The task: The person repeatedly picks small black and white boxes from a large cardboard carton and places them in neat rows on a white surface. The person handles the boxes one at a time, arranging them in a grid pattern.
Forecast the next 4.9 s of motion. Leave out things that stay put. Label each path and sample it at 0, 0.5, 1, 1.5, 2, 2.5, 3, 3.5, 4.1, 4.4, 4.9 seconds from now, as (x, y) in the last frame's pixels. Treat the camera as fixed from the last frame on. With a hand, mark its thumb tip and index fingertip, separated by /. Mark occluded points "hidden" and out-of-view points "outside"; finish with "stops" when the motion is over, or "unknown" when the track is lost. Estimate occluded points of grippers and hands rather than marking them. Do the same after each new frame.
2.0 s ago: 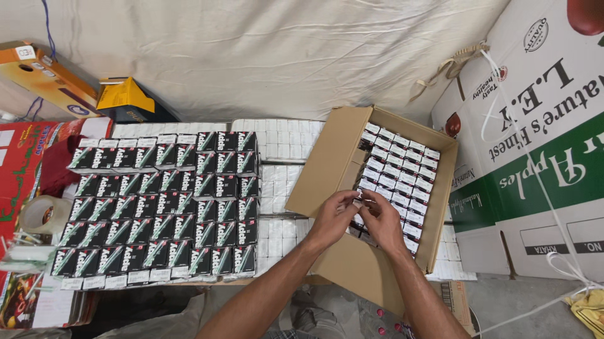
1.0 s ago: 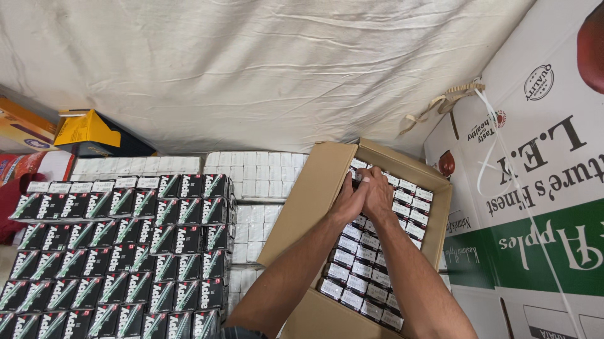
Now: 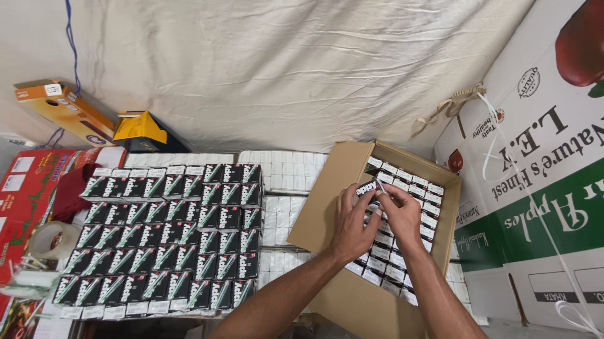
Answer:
small black and white box: (367, 189) (300, 213) (251, 228) (248, 219) stops
small black and white box: (375, 163) (375, 163) (375, 163) (375, 163) (375, 163) (375, 163) (375, 163) (375, 163) (376, 163) (373, 170) (383, 175)
left hand: (377, 213)/(373, 192) (296, 223)/(297, 209) (232, 238)/(248, 238) (225, 243)/(243, 231) (233, 243)/(245, 233) (274, 250)/(280, 234) (347, 241)/(353, 227) (382, 193)/(374, 185) (387, 158)/(372, 167) (385, 158)/(371, 166) (377, 166)/(371, 167)
right hand: (377, 193)/(382, 186) (306, 216)/(310, 200) (252, 247)/(250, 215) (248, 235)/(251, 219) (248, 234)/(250, 218) (278, 236)/(276, 223) (353, 229)/(353, 219) (376, 192)/(381, 178) (372, 175)/(381, 157) (370, 179)/(376, 166) (381, 180)/(389, 166)

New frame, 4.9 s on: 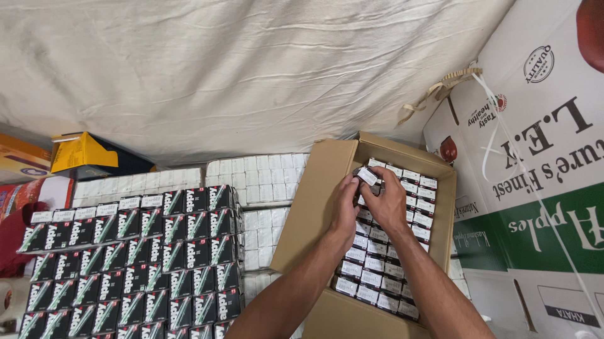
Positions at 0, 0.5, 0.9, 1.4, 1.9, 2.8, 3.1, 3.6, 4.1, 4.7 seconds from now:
small black and white box: (367, 178) (336, 212) (277, 255) (230, 283) (218, 278) (223, 274) stops
left hand: (358, 177)/(352, 173) (332, 227)/(325, 208) (268, 278)/(263, 265) (213, 318)/(211, 296) (197, 319)/(189, 290) (195, 305)/(193, 287) (255, 299)/(253, 265) (348, 292)/(346, 260) (347, 290)/(361, 244) (347, 283)/(355, 240)
right hand: (365, 185)/(372, 169) (341, 217)/(349, 206) (281, 277)/(279, 251) (228, 312)/(229, 277) (221, 302)/(223, 268) (240, 294)/(240, 270) (279, 283)/(277, 259) (358, 282)/(353, 264) (355, 294)/(351, 282) (360, 293)/(354, 285)

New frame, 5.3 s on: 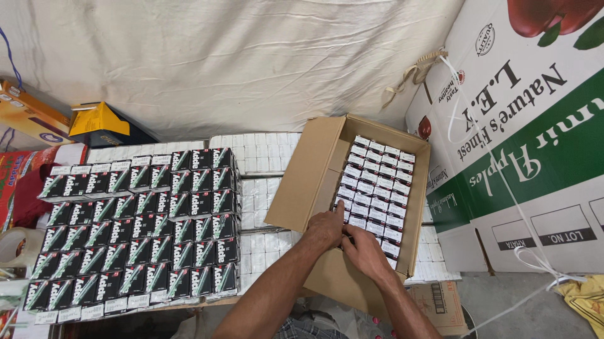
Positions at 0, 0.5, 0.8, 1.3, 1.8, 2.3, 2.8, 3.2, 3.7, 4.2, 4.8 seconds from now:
small black and white box: hidden hidden (335, 236) (317, 240) (229, 262) (199, 238) (195, 229) stops
left hand: (338, 242)/(340, 201) (343, 243)/(342, 194) (351, 234)/(340, 186) (300, 240)/(303, 188) (208, 260)/(227, 242) (168, 244)/(174, 232) (179, 238)/(179, 226) (177, 236)/(180, 230) (173, 234)/(180, 228) (193, 226)/(199, 218) (307, 224)/(315, 213)
right hand: (346, 238)/(339, 237) (347, 226)/(342, 237) (355, 229)/(346, 217) (302, 254)/(310, 220) (220, 291)/(211, 248) (187, 259)/(181, 224) (187, 249)/(181, 217) (213, 237)/(224, 215) (220, 242)/(225, 218) (252, 235)/(251, 206) (343, 230)/(340, 209)

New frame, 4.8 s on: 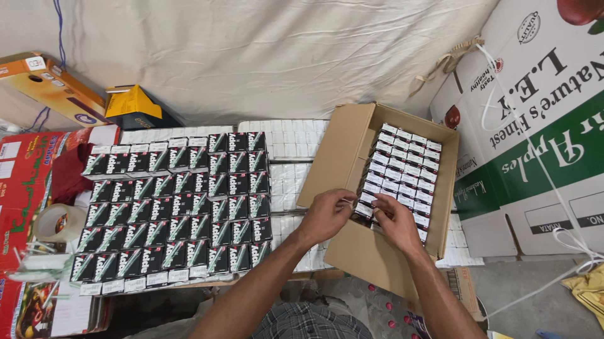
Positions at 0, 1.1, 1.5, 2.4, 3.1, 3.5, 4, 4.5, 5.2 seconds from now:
small black and white box: (363, 210) (375, 206) (367, 196) (232, 212) (217, 208) stops
left hand: (349, 207)/(355, 196) (372, 216)/(373, 191) (359, 197)/(361, 177) (222, 219)/(217, 204) (196, 219)/(198, 209) (195, 220)/(199, 211) (229, 211)/(233, 199) (328, 204)/(329, 186) (373, 214)/(372, 190)
right hand: (377, 214)/(375, 195) (371, 217)/(376, 204) (373, 190)/(372, 181) (230, 230)/(226, 196) (207, 222)/(207, 197) (224, 219)/(225, 196) (270, 208)/(271, 186) (366, 192)/(371, 176) (375, 211)/(375, 197)

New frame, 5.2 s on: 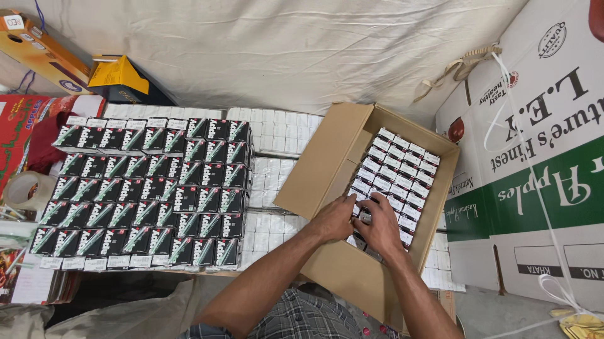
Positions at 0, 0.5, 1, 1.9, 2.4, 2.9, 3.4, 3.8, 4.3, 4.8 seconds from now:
small black and white box: (363, 213) (359, 208) (358, 205) (242, 236) (227, 226) stops
left hand: (352, 224)/(355, 198) (355, 219)/(356, 198) (350, 210)/(351, 188) (223, 242)/(225, 229) (213, 252)/(211, 231) (212, 249)/(212, 228) (208, 248)/(205, 229) (222, 237)/(229, 231) (312, 225)/(319, 218) (361, 215)/(362, 192)
right hand: (356, 221)/(358, 205) (354, 218)/(361, 206) (368, 198)/(366, 195) (237, 257)/(245, 220) (227, 246)/(239, 216) (228, 244)/(237, 224) (237, 245)/(241, 227) (264, 233)/(266, 215) (345, 219)/(346, 205) (357, 209)/(361, 196)

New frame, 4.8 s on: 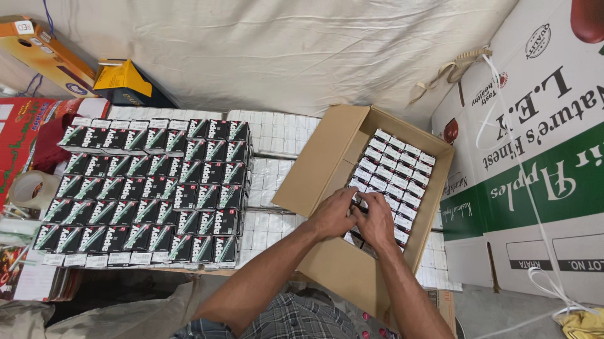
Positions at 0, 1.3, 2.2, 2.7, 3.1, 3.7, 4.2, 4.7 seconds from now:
small black and white box: (226, 222) (226, 222) (226, 222) (198, 224) (202, 221) stops
small black and white box: (360, 202) (356, 195) (229, 227) (207, 230) (217, 226) (218, 224) (220, 222) (223, 220)
left hand: (356, 213)/(357, 190) (360, 217)/(348, 176) (222, 236)/(240, 239) (161, 251)/(179, 233) (172, 250)/(185, 235) (177, 249)/(181, 234) (215, 226)/(221, 217) (336, 208)/(340, 201)
right hand: (353, 208)/(357, 196) (362, 191)/(367, 185) (238, 247)/(236, 209) (192, 241)/(195, 216) (216, 231)/(216, 214) (217, 230)/(220, 214) (268, 210)/(270, 194) (350, 206)/(354, 191)

